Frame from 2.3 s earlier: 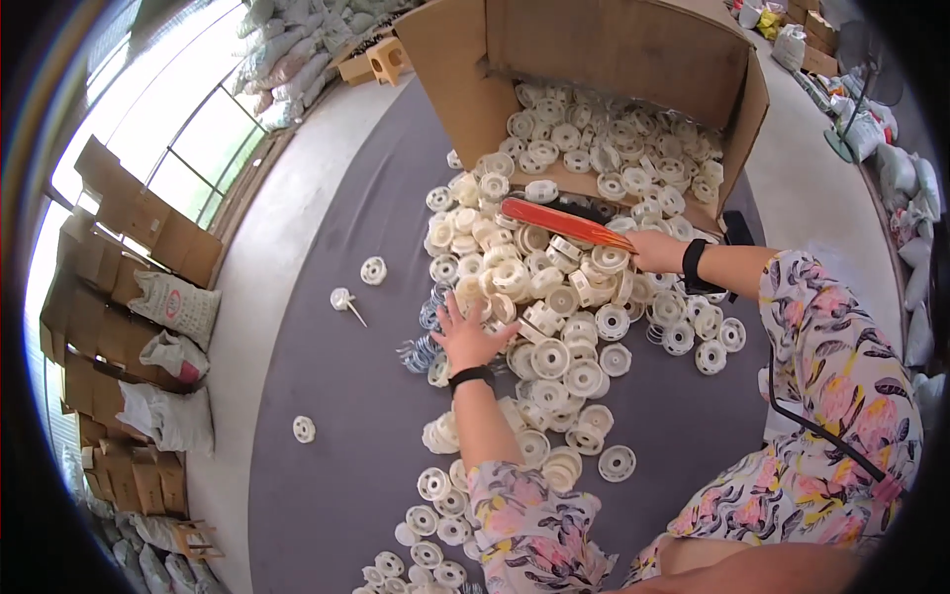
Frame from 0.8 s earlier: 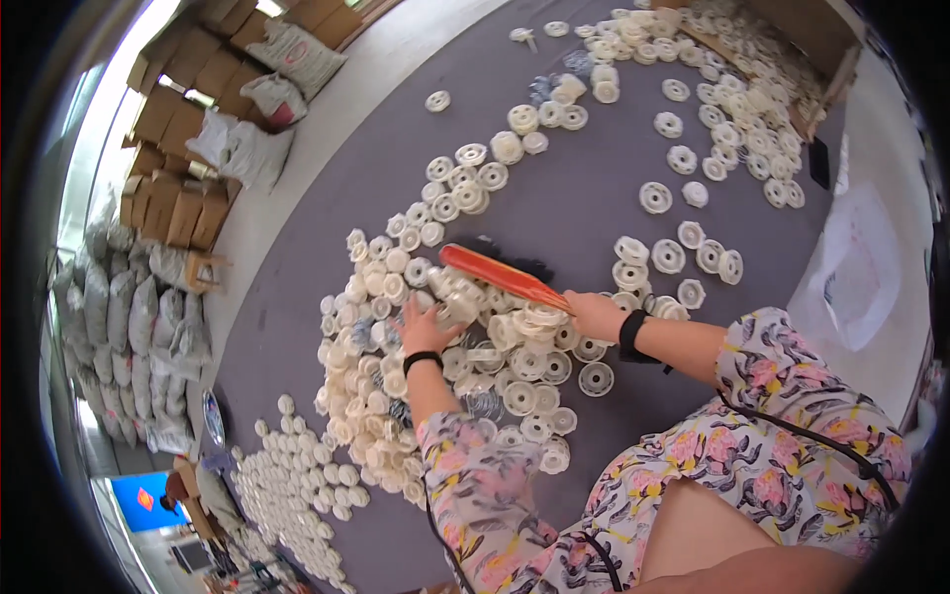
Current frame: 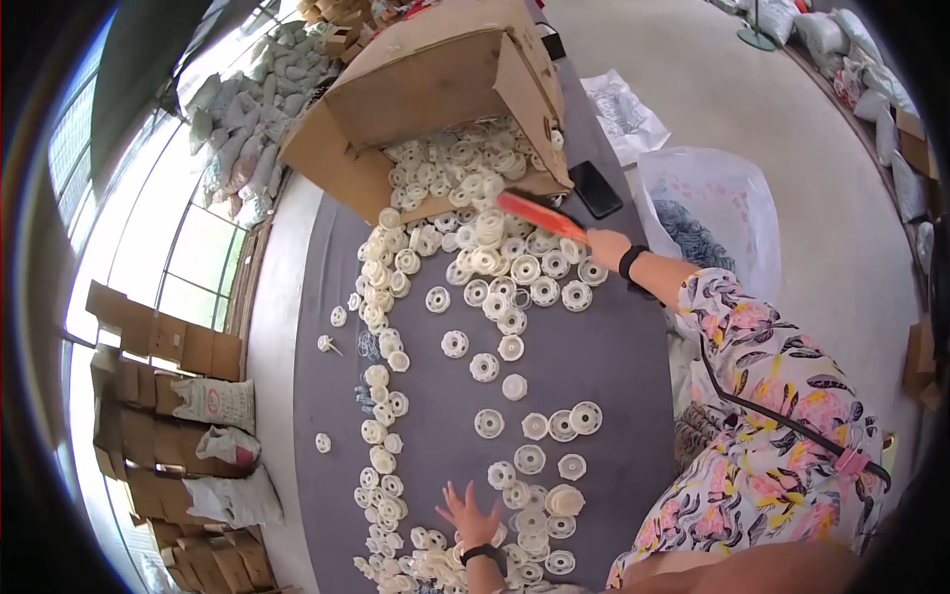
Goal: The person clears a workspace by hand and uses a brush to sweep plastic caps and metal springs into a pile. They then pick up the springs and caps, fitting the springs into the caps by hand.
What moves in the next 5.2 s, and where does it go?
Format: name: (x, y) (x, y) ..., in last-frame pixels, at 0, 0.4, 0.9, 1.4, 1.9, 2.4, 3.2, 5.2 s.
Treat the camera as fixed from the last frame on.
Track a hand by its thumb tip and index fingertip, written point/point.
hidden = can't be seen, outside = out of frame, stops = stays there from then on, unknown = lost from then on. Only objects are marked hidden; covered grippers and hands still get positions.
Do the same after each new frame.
orange hand brush: (545, 218) (526, 189) (483, 284) (472, 403) (571, 250) (519, 418) (579, 361) (349, 237)
left hand: (499, 504)/(470, 484) (500, 418)/(467, 390) (488, 344)/(455, 309) (494, 492)/(465, 463) (508, 483)/(468, 470) (559, 512)/(526, 488) (649, 485)/(652, 468) (517, 461)/(499, 447)
right hand: (592, 250)/(593, 243) (582, 214)/(581, 210) (544, 301)/(542, 295) (558, 396)/(547, 386) (634, 273)/(631, 267) (587, 437)/(585, 430) (627, 399)/(628, 393) (375, 224)/(370, 219)

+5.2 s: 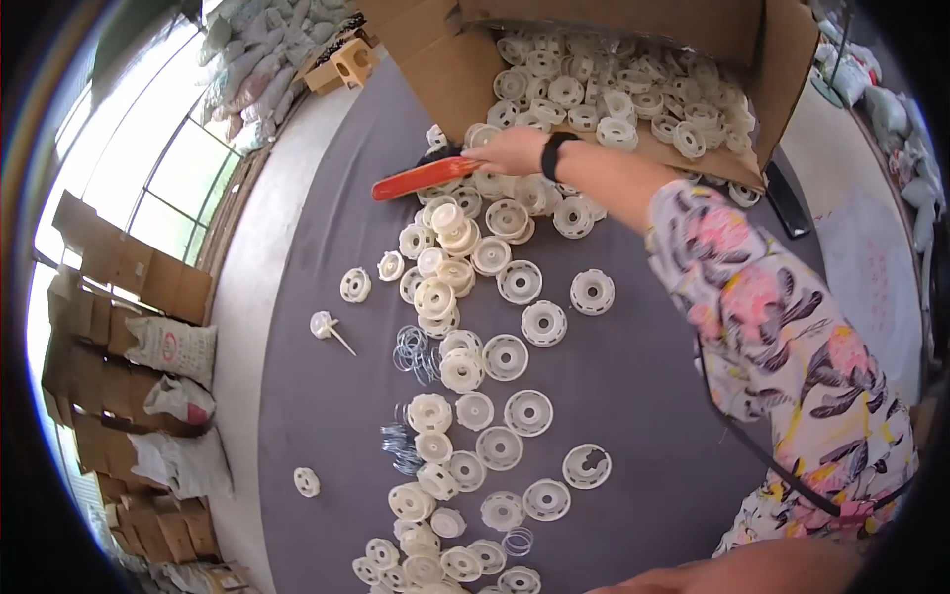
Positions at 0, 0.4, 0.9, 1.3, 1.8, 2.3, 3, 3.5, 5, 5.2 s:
orange hand brush: (427, 175) (516, 375) (401, 214) (331, 331) (429, 557) outside outside (673, 426) outside outside
left hand: (595, 541)/(577, 524) (649, 585)/(631, 571) outside/(583, 583) outside/(554, 582) outside outside outside outside outside outside
right hand: (486, 166)/(474, 154) (606, 330)/(568, 324) (466, 233)/(449, 209) (386, 320)/(363, 306) (499, 518)/(466, 513) outside/(519, 588) outside (724, 430)/(713, 403) outside (735, 593)/(738, 586)

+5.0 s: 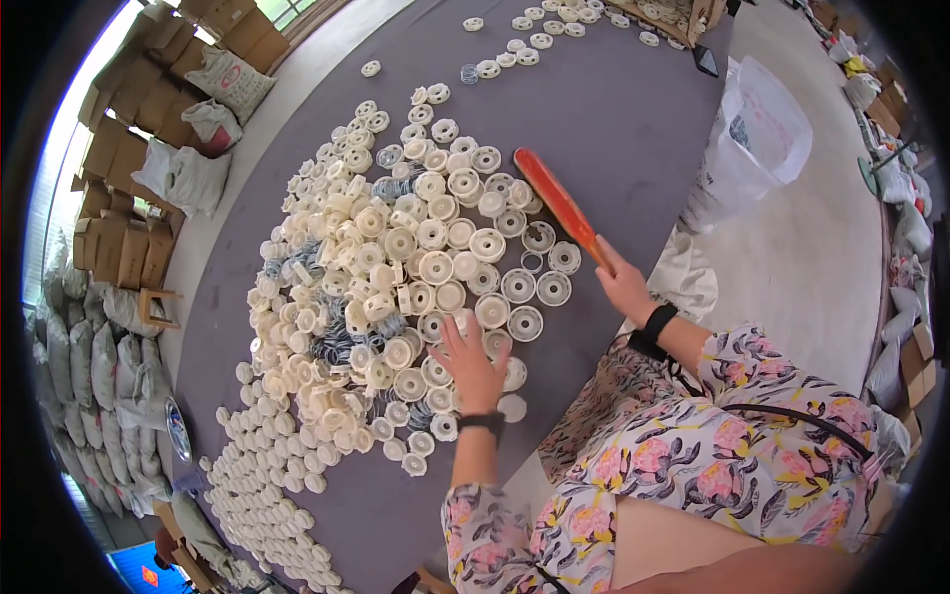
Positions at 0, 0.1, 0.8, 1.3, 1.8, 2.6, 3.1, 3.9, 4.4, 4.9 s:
orange hand brush: (558, 203) (579, 181) (556, 286) stops
white plastic cap with center hole: hidden hidden hidden hidden hidden hidden (430, 393) (421, 458) (417, 482) (404, 488)
small white plastic cap: hidden hidden hidden hidden hidden hidden hidden hidden (449, 476) (454, 500)
metal coil spring: hidden hidden hidden hidden hidden hidden hidden (419, 439) (435, 468) (432, 501)
left hand: (503, 345)/(472, 316) (532, 399)/(496, 371) (478, 434)/(421, 455) (426, 433)/(373, 423) (411, 396)/(400, 384) (428, 494)/(401, 490) (331, 453)/(302, 451) (448, 463)/(417, 439) (440, 496)/(421, 483) (447, 502)/(436, 489)
right hand: (601, 269)/(604, 231) (620, 253)/(621, 216) (523, 391)/(497, 341) (473, 397)/(455, 349) (429, 392)/(411, 363) (399, 360)/(384, 338) (423, 365)/(417, 359) (428, 436)/(425, 423) (442, 465)/(437, 451) (440, 496)/(433, 489)

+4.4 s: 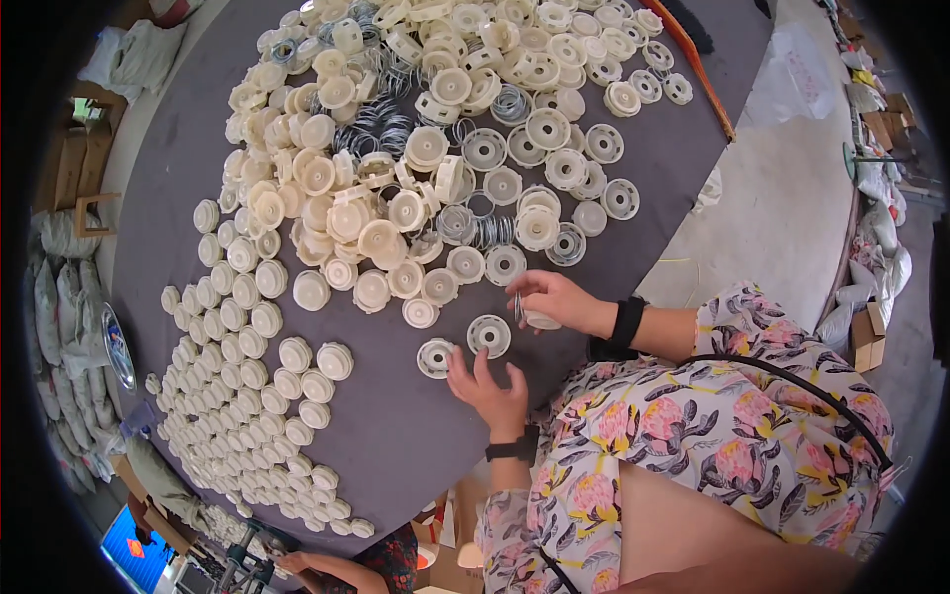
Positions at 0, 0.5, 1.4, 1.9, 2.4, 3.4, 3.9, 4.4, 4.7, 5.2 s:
white plastic cap with center hole: (488, 337) (473, 349) stops
small white plastic cap: (542, 316) (554, 354) (537, 317) stops
white plastic cap with center hole: (505, 266) (505, 266) (505, 266) (505, 266) (505, 266) (515, 279) (502, 292) stops
metal coil spring: (518, 307) (519, 362) (460, 363) (429, 363) stops
bunch of metal springs: (496, 230) (496, 230) (493, 233) (502, 239) (518, 356) (560, 279) (546, 297) (573, 259) (575, 260) (601, 262)
left hand: (507, 363)/(483, 343) (530, 365)/(511, 348) (473, 318)/(458, 298) (495, 277)/(473, 252) (522, 362)/(486, 345) (525, 302)/(494, 282) (553, 313)/(532, 297) (515, 307)/(480, 295) (593, 286)/(564, 251) (616, 268)/(595, 250)
right hand: (521, 304)/(507, 288) (524, 354)/(503, 349) (509, 260)/(488, 229) (510, 219)/(489, 217) (514, 346)/(508, 347) (561, 266)/(547, 267) (542, 296)/(536, 288) (565, 273)/(558, 253) (577, 259)/(564, 254) (607, 243)/(600, 251)

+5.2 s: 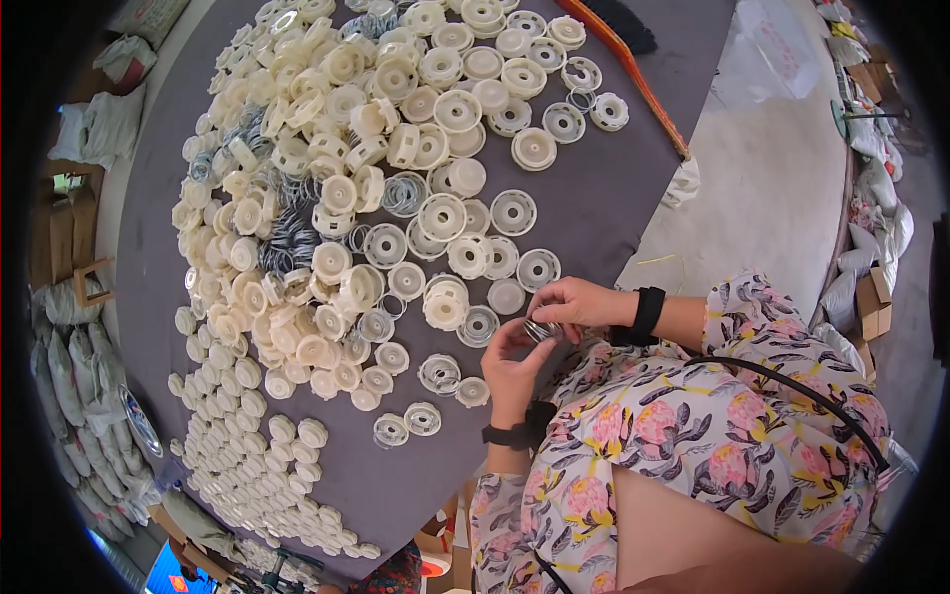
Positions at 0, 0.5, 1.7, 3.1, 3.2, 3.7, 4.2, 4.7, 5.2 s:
white plastic cap with center hole: (539, 270) (539, 270) (543, 271) (516, 370) (505, 380) (448, 451) stops
white plastic cap with center hole: (471, 255) (471, 255) (471, 255) (471, 255) (471, 255) (471, 255) (471, 255) (501, 242) (492, 300)
white plastic cap with center hole: (512, 212) (512, 212) (515, 215) hidden hidden (505, 314) (505, 314) (541, 256) (541, 269)
bunch of metal springs: (539, 328) (549, 298) hidden hidden hidden hidden hidden hidden hidden
metal coil spring: (392, 306) (392, 306) (392, 306) (390, 305) (388, 307) (443, 450) stops
left hand: (548, 340)/(527, 322) (517, 298)/(549, 305) (559, 292)/(539, 263) (506, 370)/(497, 371) (493, 381)/(486, 383) (444, 459)/(441, 459) (462, 457)/(447, 457) (511, 280)/(494, 251) (520, 313)/(472, 286)
right hand: (534, 320)/(533, 322) (565, 309)/(555, 278) (512, 215)/(506, 210) (413, 304)/(408, 301) (408, 303)/(405, 299) (464, 443)/(461, 440) (473, 429)/(459, 431) (558, 278)/(540, 253) (559, 292)/(543, 232)

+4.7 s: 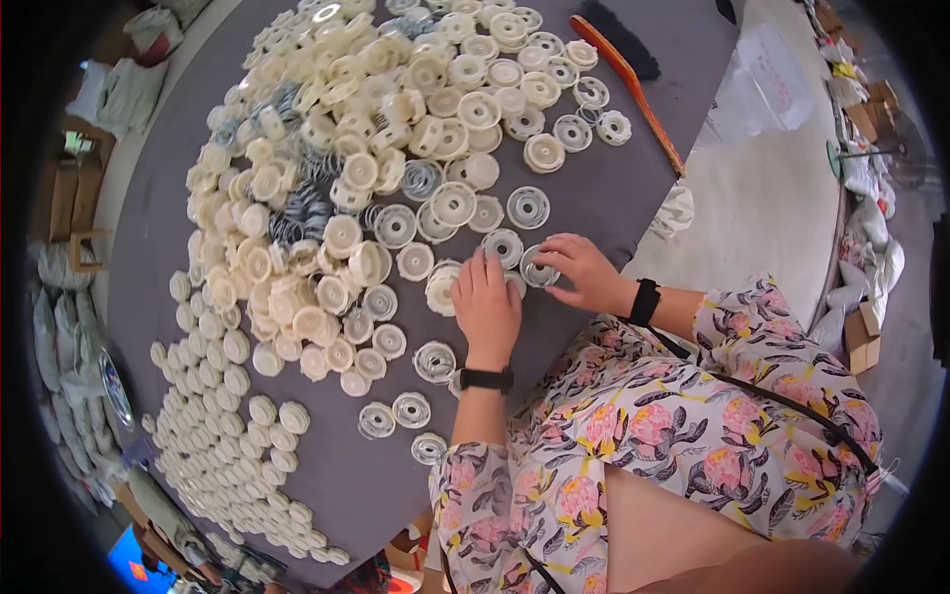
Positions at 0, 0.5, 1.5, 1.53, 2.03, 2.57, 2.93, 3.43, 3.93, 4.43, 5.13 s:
white plastic cap with center hole: (502, 248) (487, 307) (354, 459) (359, 454) (363, 447) stops
bunch of metal springs: (422, 180) (422, 180) (403, 213) (400, 226) (410, 424) (360, 394) (393, 423) (411, 450) (423, 466) (428, 448) (478, 328)
left hand: (506, 286)/(493, 256) (512, 319)/(468, 288) (366, 446)/(354, 456) (366, 447)/(355, 456) (424, 434)/(392, 424) (396, 456)/(382, 453) (412, 445)/(374, 439) (406, 465)/(413, 452) (412, 468)/(422, 456) (432, 461)/(415, 449) (491, 347)/(463, 337)
right hand: (552, 288)/(537, 262) (551, 303)/(542, 242) (408, 228)/(413, 218) (403, 245)/(407, 237) (404, 420)/(406, 420) (361, 397)/(366, 397) (394, 422)/(396, 420) (414, 458)/(406, 454) (433, 486)/(430, 477) (432, 444)/(432, 437) (487, 332)/(472, 320)

